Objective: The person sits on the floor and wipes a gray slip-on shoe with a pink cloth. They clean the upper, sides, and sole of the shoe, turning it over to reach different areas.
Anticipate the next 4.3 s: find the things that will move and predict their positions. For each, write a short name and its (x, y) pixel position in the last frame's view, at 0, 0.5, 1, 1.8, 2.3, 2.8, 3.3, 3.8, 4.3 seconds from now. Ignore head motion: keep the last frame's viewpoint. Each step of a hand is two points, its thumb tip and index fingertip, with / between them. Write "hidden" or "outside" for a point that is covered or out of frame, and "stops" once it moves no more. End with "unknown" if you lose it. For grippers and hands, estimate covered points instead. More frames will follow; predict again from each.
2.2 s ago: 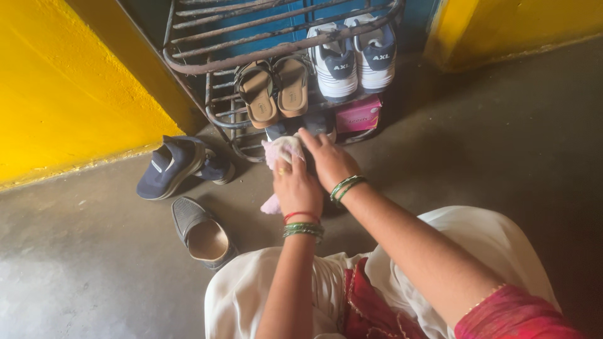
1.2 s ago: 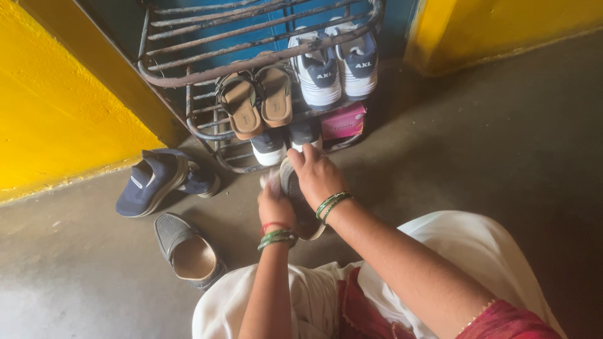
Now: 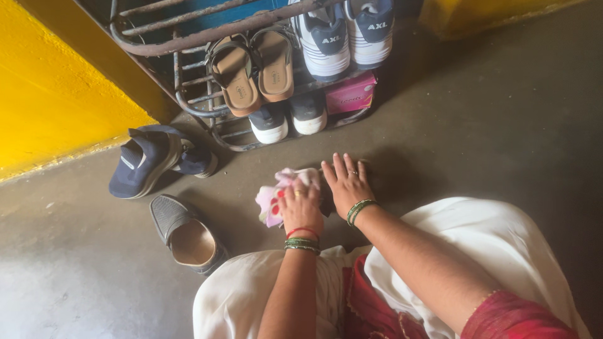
gray slip-on shoe: (325, 188) (313, 190) (306, 195) (321, 186) (305, 195) (304, 167) (336, 164) (317, 161) (323, 164)
pink cloth: (281, 191) (252, 195) (254, 190) (254, 186) (253, 209) (252, 140) (309, 128) (271, 159) (290, 157)
left hand: (313, 201)/(315, 185) (297, 206)/(268, 191) (269, 201)/(271, 199) (288, 197)/(285, 191) (270, 198)/(262, 205) (290, 171)/(276, 157) (342, 164)/(326, 141) (287, 165)/(281, 154) (318, 185)/(294, 164)
right hand: (338, 186)/(325, 160) (338, 201)/(328, 167) (329, 196)/(312, 180) (319, 209)/(294, 193) (316, 212)/(305, 180) (311, 184)/(320, 161) (321, 168)/(316, 138) (342, 162)/(330, 132) (342, 163)/(339, 135)

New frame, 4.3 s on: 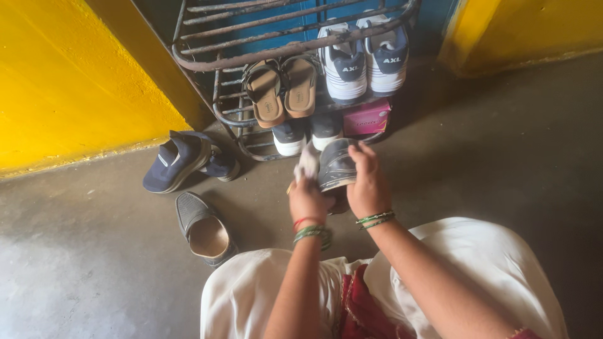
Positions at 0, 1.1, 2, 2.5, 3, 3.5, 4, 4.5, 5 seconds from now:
gray slip-on shoe: (336, 171) (332, 166) (330, 195) stops
pink cloth: (307, 164) (298, 152) (289, 197) (275, 192) (296, 189) (303, 184) (286, 180) (296, 186) (294, 175)
left hand: (330, 191)/(310, 171) (310, 186)/(314, 158) (306, 208)/(306, 188) (289, 204)/(281, 204) (307, 200)/(309, 192) (306, 187)/(295, 176) (295, 211)/(286, 190) (318, 194)/(313, 177) (304, 197)/(304, 176)
right hand: (353, 172)/(353, 148) (343, 172)/(347, 144) (342, 200)/(340, 187) (332, 214)/(344, 206) (333, 213)/(343, 208) (331, 212)/(342, 206) (331, 211)/(344, 208) (331, 211)/(343, 205) (335, 218)/(344, 205)

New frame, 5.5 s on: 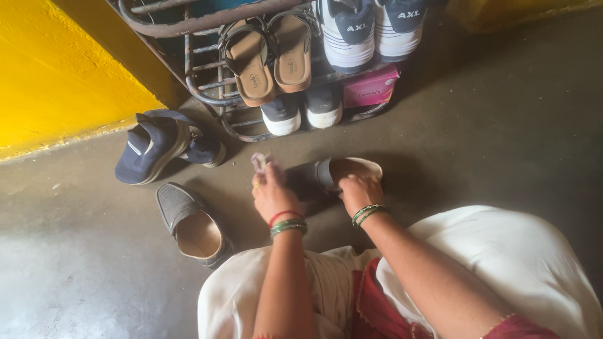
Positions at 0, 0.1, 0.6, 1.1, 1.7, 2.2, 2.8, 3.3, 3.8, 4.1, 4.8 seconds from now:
gray slip-on shoe: (330, 176) (326, 171) (324, 169) (322, 168) (321, 167) (297, 160) (330, 164) (338, 162) (323, 165) (330, 161) (330, 159)
pink cloth: (261, 164) (281, 154) (263, 167) (275, 147) (276, 147) (335, 152) (357, 145) (327, 152) (332, 139) (376, 138) (383, 144)
left hand: (282, 188)/(273, 165) (297, 182)/(294, 158) (296, 192)/(286, 172) (269, 165)/(272, 159) (276, 166)/(279, 152) (314, 149)/(324, 136) (319, 183)/(310, 147) (316, 186)/(306, 150) (316, 179)/(310, 147) (314, 186)/(308, 148) (315, 185)/(308, 147)
right hand: (342, 193)/(344, 192) (335, 184)/(340, 185) (326, 198)/(341, 158) (342, 192)/(331, 158) (349, 185)/(327, 158) (331, 164)/(334, 145) (358, 151)/(361, 152) (327, 167)/(333, 154) (332, 154)/(338, 156) (379, 134)/(376, 147) (378, 137)/(385, 139)

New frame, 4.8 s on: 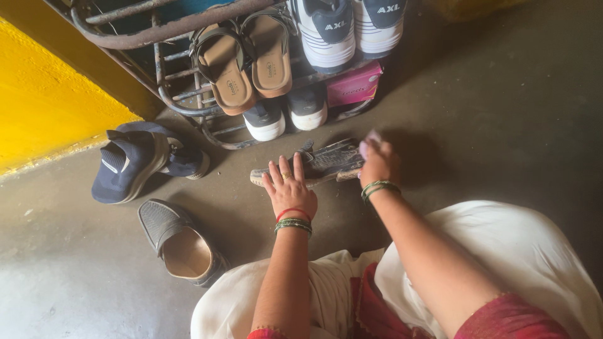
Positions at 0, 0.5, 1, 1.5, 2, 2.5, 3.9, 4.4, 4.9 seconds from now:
gray slip-on shoe: (317, 163) (317, 163) (320, 159) (316, 164) (314, 166) (315, 188) (319, 196) (321, 190) (318, 191)
pink cloth: (369, 144) (363, 135) (279, 157) (285, 148) (287, 148) (270, 189) (243, 206) (260, 188) (276, 182)
left hand: (303, 190)/(293, 152) (297, 186)/(291, 150) (283, 166)/(273, 151) (293, 164)/(288, 143) (299, 171)/(304, 163) (274, 187)/(273, 187) (255, 197)/(239, 202) (270, 196)/(268, 193) (280, 194)/(277, 191)
right hand: (364, 137)/(371, 138) (361, 146)/(364, 147) (308, 194)/(305, 152) (326, 196)/(317, 158) (324, 191)/(319, 165) (332, 204)/(329, 195) (314, 187)/(325, 191) (317, 191)/(325, 181) (320, 187)/(330, 182)

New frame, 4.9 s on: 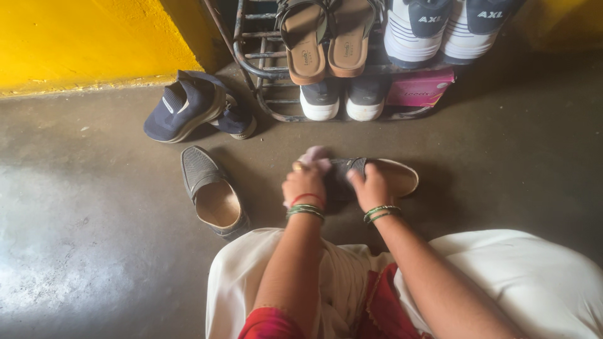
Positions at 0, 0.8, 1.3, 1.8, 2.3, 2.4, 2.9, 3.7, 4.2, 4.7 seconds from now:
gray slip-on shoe: (352, 177) (350, 162) (358, 164) (365, 165) (353, 156) (329, 149) (350, 152) (358, 161) (359, 158) (351, 155)
pink cloth: (315, 158) (312, 147) (337, 140) (353, 143) (322, 141) (347, 147) (371, 138) (377, 140) (374, 137) (359, 132)
left hand: (316, 170)/(312, 167) (322, 175)/(318, 160) (339, 166)/(342, 152) (354, 166)/(366, 146) (322, 164)/(318, 146) (338, 158)/(338, 143) (349, 178)/(348, 139) (345, 176)/(345, 145) (347, 179)/(347, 143) (348, 176)/(346, 140)
right hand: (355, 174)/(365, 172) (368, 177)/(371, 153) (364, 184)/(370, 154) (364, 175)/(370, 148) (354, 174)/(367, 146) (348, 169)/(359, 148) (377, 157)/(370, 137) (394, 151)/(393, 145) (390, 145)/(386, 145) (371, 164)/(361, 149)

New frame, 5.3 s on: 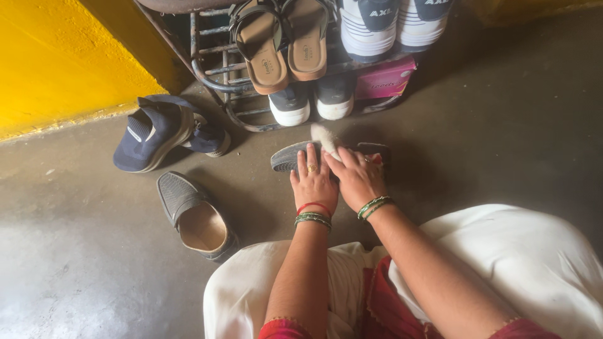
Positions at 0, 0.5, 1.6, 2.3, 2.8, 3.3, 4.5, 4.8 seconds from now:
gray slip-on shoe: (325, 160) (336, 161) (329, 162) (327, 164) (323, 161) (326, 161) (367, 156) (365, 173)
pink cloth: (327, 140) (359, 147) (277, 147) (272, 150) (270, 151) (277, 147) (327, 123) (340, 130)
left hand: (329, 178)/(322, 146) (340, 186)/(323, 146) (288, 154)/(277, 147) (293, 154)/(282, 144) (281, 157)/(270, 144) (297, 163)/(285, 147) (351, 152)/(352, 118) (345, 147)/(334, 126)
right hand: (346, 171)/(330, 154) (372, 160)/(366, 145) (346, 192)/(350, 145) (346, 181)/(349, 146) (340, 192)/(341, 144) (339, 191)/(343, 144) (348, 149)/(350, 139) (363, 158)/(359, 125)

